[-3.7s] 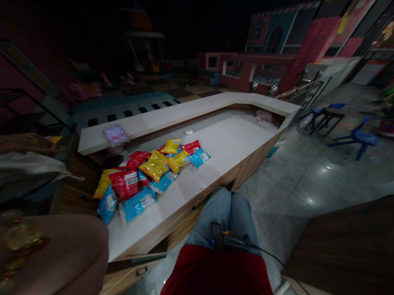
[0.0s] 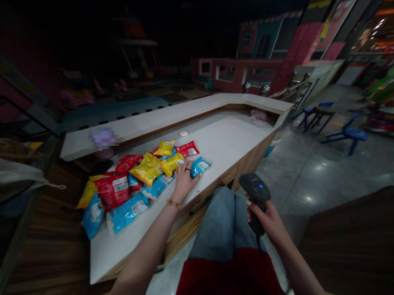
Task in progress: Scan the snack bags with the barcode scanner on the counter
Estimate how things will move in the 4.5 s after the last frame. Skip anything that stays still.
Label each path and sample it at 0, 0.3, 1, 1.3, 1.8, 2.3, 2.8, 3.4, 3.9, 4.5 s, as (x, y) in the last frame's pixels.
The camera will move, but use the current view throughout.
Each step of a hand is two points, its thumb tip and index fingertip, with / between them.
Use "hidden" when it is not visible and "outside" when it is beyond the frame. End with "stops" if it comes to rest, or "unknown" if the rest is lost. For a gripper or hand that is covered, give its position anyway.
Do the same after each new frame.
black barcode scanner: hidden hidden (219, 183) (220, 183) (229, 182) (229, 181) (228, 184) (230, 182) (226, 182) (220, 182)
small blue snack bag: (199, 167) (199, 166) (199, 165) (199, 165) (206, 164) (217, 147) stops
small red snack bag: (187, 150) (187, 150) (187, 150) (187, 150) (187, 150) (187, 150) (189, 149) (204, 159) (204, 166) (205, 167)
left hand: (196, 173)/(191, 161) (197, 174)/(192, 163) (195, 177)/(196, 164) (194, 177)/(196, 164) (202, 174)/(203, 163) (213, 155)/(214, 146) (185, 154)/(186, 146) (196, 165)/(201, 157) (203, 175)/(204, 164) (201, 174)/(202, 164)

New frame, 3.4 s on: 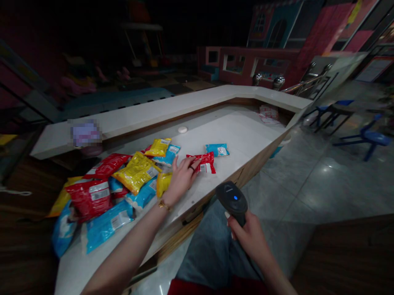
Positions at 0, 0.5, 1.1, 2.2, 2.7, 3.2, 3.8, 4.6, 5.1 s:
black barcode scanner: (233, 201) (227, 200) (221, 198) (228, 197) (229, 198) (219, 204) (218, 202) (209, 201) (209, 204)
small red snack bag: (203, 163) (202, 171) (203, 171) (207, 154) (218, 145) (211, 147) stops
small yellow snack bag: (164, 184) (164, 184) (164, 184) (164, 184) (164, 184) (173, 183) (190, 179) stops
left hand: (193, 169)/(199, 159) (200, 180)/(203, 167) (198, 179)/(201, 167) (200, 160)/(204, 152) (217, 158)/(219, 144) (180, 192)/(179, 176) (191, 188)/(192, 170) (188, 185)/(188, 170) (188, 186)/(190, 171)
right hand: (226, 214)/(229, 222) (220, 213)/(224, 218) (217, 211)/(217, 209) (223, 209)/(225, 212) (223, 210)/(228, 214) (212, 218)/(218, 222) (211, 217)/(215, 219) (205, 215)/(204, 214) (205, 219)/(205, 217)

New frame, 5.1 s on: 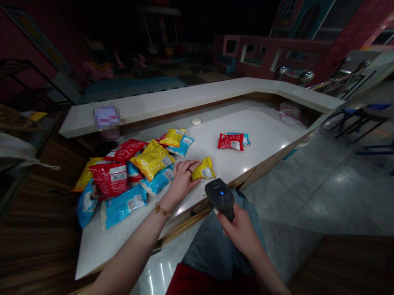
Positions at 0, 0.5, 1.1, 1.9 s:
black barcode scanner: (220, 197) (222, 197) (231, 196) (228, 197)
small yellow snack bag: (203, 170) (202, 170) (229, 155) (228, 148)
left hand: (199, 177)/(201, 163) (199, 177)/(201, 164) (223, 158)/(229, 154) (180, 143)/(173, 132)
right hand: (217, 212)/(215, 210) (216, 211)/(217, 212) (224, 209)/(227, 211) (222, 211)/(222, 211)

